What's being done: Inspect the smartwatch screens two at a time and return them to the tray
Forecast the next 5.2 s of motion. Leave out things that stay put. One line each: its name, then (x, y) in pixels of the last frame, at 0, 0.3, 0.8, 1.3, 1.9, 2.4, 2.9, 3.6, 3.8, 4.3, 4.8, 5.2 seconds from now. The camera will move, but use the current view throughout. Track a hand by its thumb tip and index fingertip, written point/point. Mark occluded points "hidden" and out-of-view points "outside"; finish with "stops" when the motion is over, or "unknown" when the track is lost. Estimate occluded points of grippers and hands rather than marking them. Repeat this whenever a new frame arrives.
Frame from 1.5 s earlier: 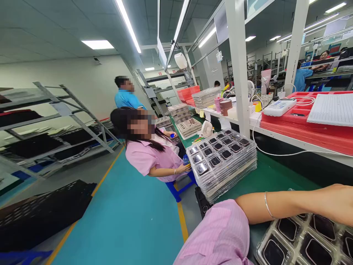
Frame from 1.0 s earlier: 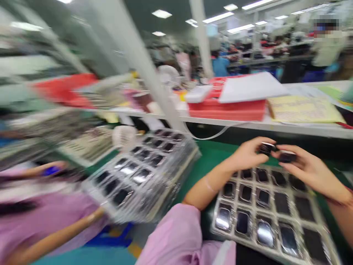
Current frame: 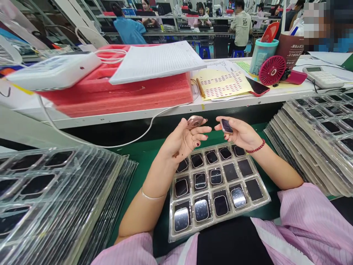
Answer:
square smartwatch body: (195, 121) (193, 120) (200, 127) (206, 132) (206, 132) (206, 133) (205, 134) (205, 134) (205, 135) (205, 135) (203, 134) (206, 225)
left hand: (190, 115)/(205, 121) (183, 114)/(204, 119) (207, 136)/(206, 119) (210, 141)/(211, 123) (209, 141)/(212, 125) unknown
right hand: (225, 121)/(217, 119) (223, 126)/(218, 118) (223, 131)/(217, 118) (221, 138)/(217, 122) (221, 136)/(217, 124) unknown

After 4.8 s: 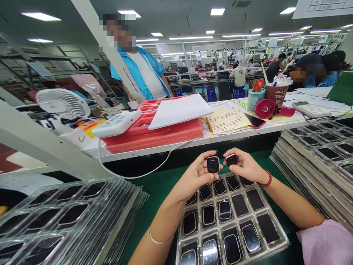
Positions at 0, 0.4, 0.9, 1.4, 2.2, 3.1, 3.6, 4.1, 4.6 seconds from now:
square smartwatch body: (213, 164) (219, 239) (186, 187) (203, 153) (207, 151) (189, 163) (196, 159) (201, 156) (205, 153)
square smartwatch body: (232, 160) (230, 159) (234, 169) (234, 171) (225, 146) (240, 151) (233, 147) (228, 145) (222, 152)
left hand: (218, 177)/(218, 155) outside/(249, 228) (159, 206)/(203, 170) (201, 155)/(209, 149) (213, 158)/(209, 146) (186, 179)/(193, 151) unknown
right hand: (230, 169)/(225, 158) (232, 159)/(223, 153) (248, 173)/(225, 164) (246, 183)/(213, 175) (227, 155)/(218, 142) (245, 164)/(230, 142) unknown

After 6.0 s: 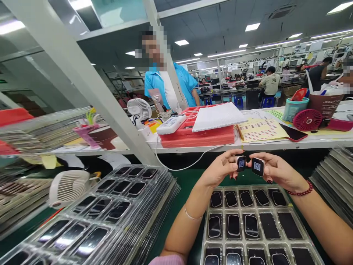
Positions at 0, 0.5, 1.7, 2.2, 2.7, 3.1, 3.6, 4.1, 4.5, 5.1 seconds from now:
square smartwatch body: (241, 163) (242, 162) (263, 197) (271, 224) stops
square smartwatch body: (258, 166) (258, 162) (279, 193) (292, 225) stops
square smartwatch body: (212, 261) (212, 261) (212, 261) (212, 261) (212, 261) (233, 198) (240, 169) (239, 169) (239, 172) (240, 175)
square smartwatch body: (234, 260) (234, 260) (234, 260) (234, 260) (234, 260) outside (258, 166) (256, 173) (257, 174) (261, 176)
left hand: (240, 166)/(243, 152) (241, 164)/(243, 153) (267, 199)/(269, 199) (251, 207)/(250, 200) outside/(213, 262) (240, 207)/(238, 196) (241, 171)/(243, 157) (241, 172)/(244, 163) (245, 177)/(245, 166) (248, 181)/(247, 171)
right hand: (262, 170)/(250, 157) (260, 168)/(251, 154) (274, 190)/(273, 190) (288, 242)/(276, 228) (258, 257)/(253, 248) outside (263, 168)/(252, 156) (261, 176)/(250, 165) (258, 181)/(250, 168) (258, 181)/(252, 172)

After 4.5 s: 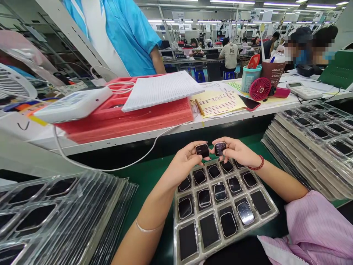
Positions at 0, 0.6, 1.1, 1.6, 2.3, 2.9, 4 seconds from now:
square smartwatch body: (202, 151) (204, 154) (203, 157) (204, 158) (203, 151) (202, 152) (204, 155)
left hand: (207, 155)/(207, 144) (211, 157)/(209, 148) (211, 157)/(210, 152) (211, 159)/(210, 153) (209, 157)/(209, 147) (207, 157)/(208, 146) (212, 158)/(210, 144)
right hand: (221, 154)/(212, 144) (220, 155)/(215, 147) (219, 155)/(214, 152) (219, 156)/(214, 152) (221, 154)/(215, 144) (223, 157)/(214, 149) (221, 154)/(216, 145)

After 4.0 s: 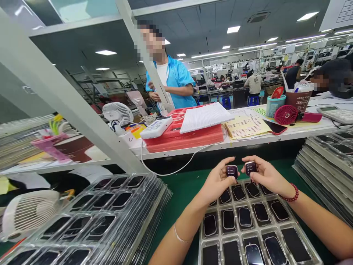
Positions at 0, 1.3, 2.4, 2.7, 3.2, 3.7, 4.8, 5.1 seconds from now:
left hand: (239, 175)/(237, 162) (237, 173)/(238, 170) stops
right hand: (248, 172)/(242, 164) (246, 171)/(241, 170) stops

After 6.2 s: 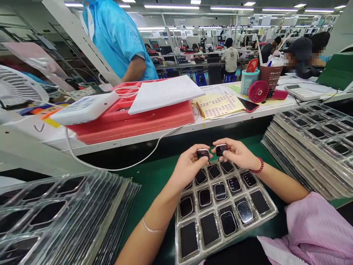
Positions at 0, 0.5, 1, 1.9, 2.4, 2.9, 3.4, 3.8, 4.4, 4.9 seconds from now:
square smartwatch body: (221, 150) (221, 150) (221, 150) (221, 149) (222, 150) (222, 151) (225, 153) (226, 152) (223, 151) (225, 158)
left hand: (211, 158)/(210, 149) (212, 161)/(211, 148) (212, 160)/(211, 146) (205, 165)/(210, 143) (213, 158)/(211, 144) (213, 158)/(210, 145) (210, 152)/(211, 153) (209, 152)/(211, 146) (213, 158)/(210, 146) (210, 155)/(209, 153)
right hand: (223, 156)/(213, 145) (224, 157)/(213, 146) (223, 158)/(213, 146) (226, 159)/(213, 144) (223, 157)/(214, 147) (223, 158)/(213, 148) (221, 150)/(216, 150) (220, 155)/(218, 152) (222, 159)/(215, 149) (222, 155)/(217, 155)

